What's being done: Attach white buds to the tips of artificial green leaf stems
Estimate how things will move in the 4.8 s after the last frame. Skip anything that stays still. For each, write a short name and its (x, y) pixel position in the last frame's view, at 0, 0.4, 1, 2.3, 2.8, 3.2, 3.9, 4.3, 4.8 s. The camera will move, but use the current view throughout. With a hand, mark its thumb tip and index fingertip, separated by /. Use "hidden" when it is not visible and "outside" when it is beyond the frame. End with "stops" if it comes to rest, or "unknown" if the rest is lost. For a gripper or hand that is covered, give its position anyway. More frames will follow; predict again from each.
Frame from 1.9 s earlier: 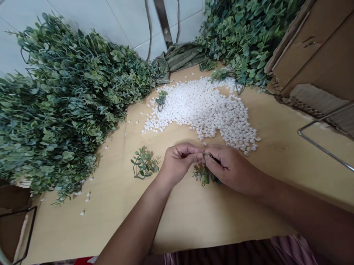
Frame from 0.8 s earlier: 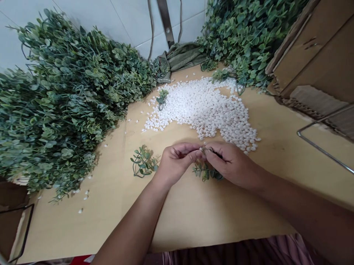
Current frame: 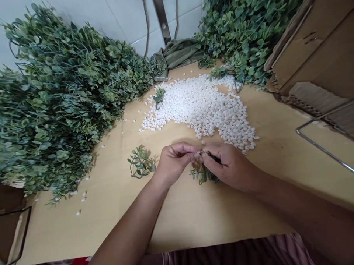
left hand: (207, 154)/(200, 154) (209, 155)/(201, 154) (204, 151)/(198, 151) (208, 156)/(204, 152) (209, 156)/(204, 157) (200, 154)/(198, 157) (201, 153)/(200, 149) (202, 155)/(198, 152) (198, 152)/(194, 150)
right hand: (203, 155)/(215, 166) (203, 155)/(214, 167) (203, 155)/(210, 163) (203, 156)/(198, 159) (202, 162)/(196, 157) (206, 158)/(212, 168) (205, 156)/(210, 169) (204, 155)/(209, 167) (204, 154)/(204, 165)

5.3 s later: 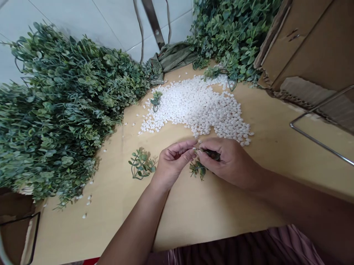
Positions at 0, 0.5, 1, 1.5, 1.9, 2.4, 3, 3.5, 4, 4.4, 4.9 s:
green leaf sprig: (199, 166) (199, 166) (199, 166) (199, 166) (199, 166) (199, 166) (198, 166) (198, 166) (198, 165) (202, 157) (203, 167)
left hand: (198, 152)/(196, 145) (196, 151)/(195, 149) (200, 152)/(197, 150) (200, 153)/(197, 150) (200, 153)/(197, 150) (200, 153)/(198, 150) (202, 151)/(197, 150) (201, 150)/(196, 147) (202, 150)/(197, 147) (196, 149)/(195, 144) (193, 155)/(192, 153)
right hand: (201, 153)/(208, 163) (200, 153)/(212, 163) (203, 154)/(216, 162) (204, 154)/(216, 162) (204, 154)/(216, 161) (204, 154)/(215, 161) (202, 152)/(209, 163) (202, 152)/(206, 161) (203, 151)/(207, 160) (205, 140)/(207, 149) (223, 120)/(209, 145)

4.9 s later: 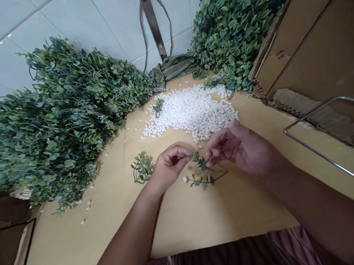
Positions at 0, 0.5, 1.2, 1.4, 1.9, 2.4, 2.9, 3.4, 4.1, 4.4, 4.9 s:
green leaf sprig: (204, 170) (198, 169) (198, 167) (202, 162) (203, 163) (209, 168) (207, 169) (208, 160) (205, 163) (207, 164) (202, 164)
left hand: (194, 159)/(193, 157) (195, 158)/(191, 149) (189, 152)/(182, 143) (194, 152)/(187, 144) (204, 155)/(192, 145) (202, 152)/(195, 146) (207, 155)/(195, 146) (199, 151)/(195, 149) (186, 134)/(187, 135) (194, 150)/(189, 144) (192, 149)/(191, 146)
right hand: (221, 127)/(209, 149) (199, 162)/(198, 162) (200, 163)/(196, 160) (203, 156)/(200, 154) (203, 158)/(203, 159) (198, 160)/(204, 161) (204, 146)/(210, 152) (209, 140)/(216, 149) (199, 151)/(202, 154) (199, 151)/(205, 158) (198, 151)/(207, 158)

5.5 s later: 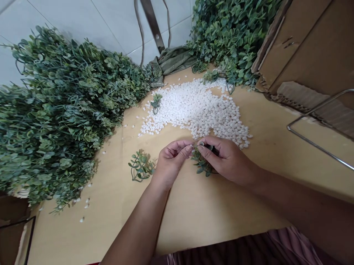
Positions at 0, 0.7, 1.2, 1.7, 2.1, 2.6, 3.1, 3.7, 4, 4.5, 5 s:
left hand: (195, 147)/(193, 144) (198, 146)/(195, 145) (199, 147)/(195, 147) (200, 147)/(196, 147) (200, 146)/(196, 145) (200, 146)/(197, 146) (201, 146)/(198, 147) (203, 147)/(199, 148) (201, 144)/(198, 145) stops

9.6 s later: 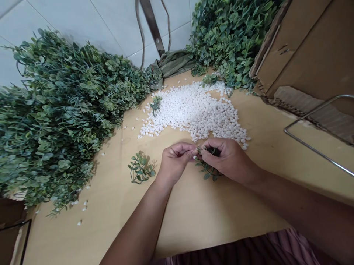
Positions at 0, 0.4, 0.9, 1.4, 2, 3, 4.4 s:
green leaf sprig: (208, 166) (208, 167) (208, 167) (207, 167) (207, 161) (204, 171) (222, 174)
small white bud: (195, 157) (195, 157) (195, 157) (194, 158) (198, 146) (209, 163) (194, 163)
left hand: (205, 151)/(199, 151) (206, 153)/(199, 151) (207, 153)/(199, 152) (205, 152)/(199, 152) (200, 149)/(196, 143) (201, 153)/(197, 150) (197, 150)/(204, 147)
right hand: (202, 152)/(206, 160) (202, 152)/(205, 160) (201, 152)/(204, 159) (201, 153)/(203, 161) (199, 149)/(201, 154) (224, 146)/(211, 164) (210, 159)/(211, 161)

